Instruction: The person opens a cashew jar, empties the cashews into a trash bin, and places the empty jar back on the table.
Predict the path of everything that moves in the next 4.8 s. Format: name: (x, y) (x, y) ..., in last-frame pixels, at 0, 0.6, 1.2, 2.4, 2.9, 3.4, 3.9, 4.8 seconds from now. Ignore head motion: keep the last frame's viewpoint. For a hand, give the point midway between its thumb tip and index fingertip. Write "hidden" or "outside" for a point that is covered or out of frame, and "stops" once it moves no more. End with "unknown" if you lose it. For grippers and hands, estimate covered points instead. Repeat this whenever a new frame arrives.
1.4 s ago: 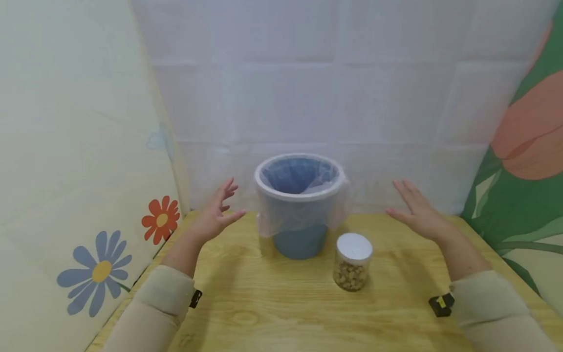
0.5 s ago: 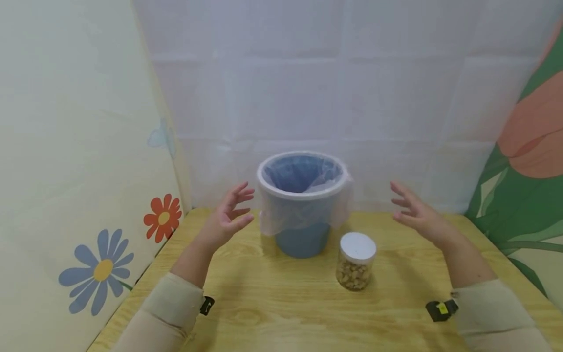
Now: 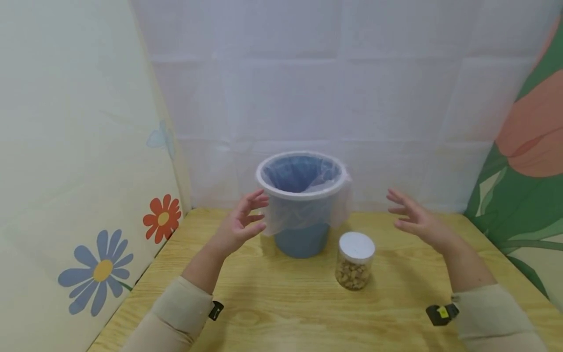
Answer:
left hand: (255, 208) (285, 230) (304, 235) (327, 241) (330, 244) (333, 247) (337, 253) (337, 250)
right hand: (381, 205) (374, 221) (369, 228) (358, 244) (355, 249) (351, 253) (350, 257) (347, 252)

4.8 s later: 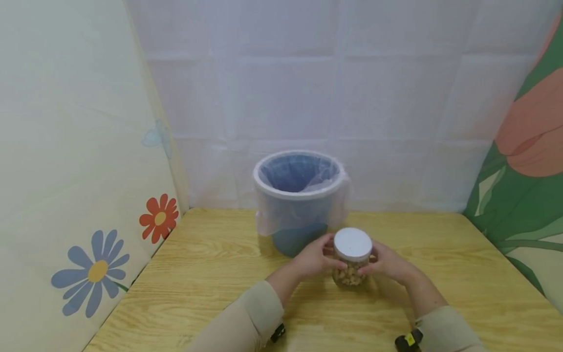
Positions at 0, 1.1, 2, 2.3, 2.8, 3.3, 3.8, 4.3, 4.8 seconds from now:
clear jar of cashews: (349, 266) (342, 259) (329, 258) (327, 257) (328, 258) (330, 256) (333, 259) (333, 265) (332, 264)
white jar lid: (353, 242) (345, 233) (329, 230) (327, 229) (329, 230) (328, 226) (332, 229) (328, 235) (327, 234)
left hand: (335, 250) (326, 241) (314, 239) (311, 239) (312, 240) (313, 238) (309, 230) (315, 231) (317, 232)
right hand: (345, 252) (337, 244) (324, 243) (321, 243) (321, 244) (322, 241) (325, 244) (323, 248) (322, 248)

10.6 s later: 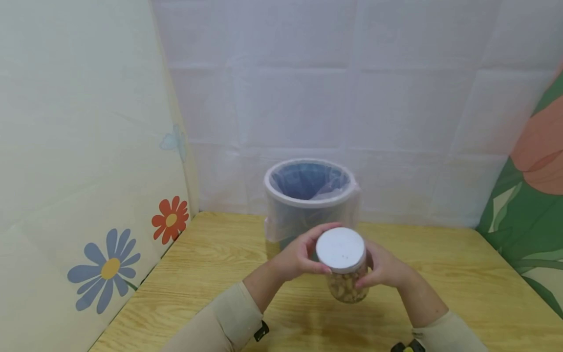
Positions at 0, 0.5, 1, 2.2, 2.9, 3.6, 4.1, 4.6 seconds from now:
clear jar of cashews: (347, 278) (346, 276) (345, 268) (348, 270) (347, 279) (343, 269) (342, 265) (346, 269)
left hand: (326, 245) (328, 243) (328, 239) (320, 238) (322, 240) (325, 238) (325, 238) (318, 235)
right hand: (337, 262) (337, 259) (336, 254) (339, 254) (337, 262) (333, 253) (331, 249) (339, 253)

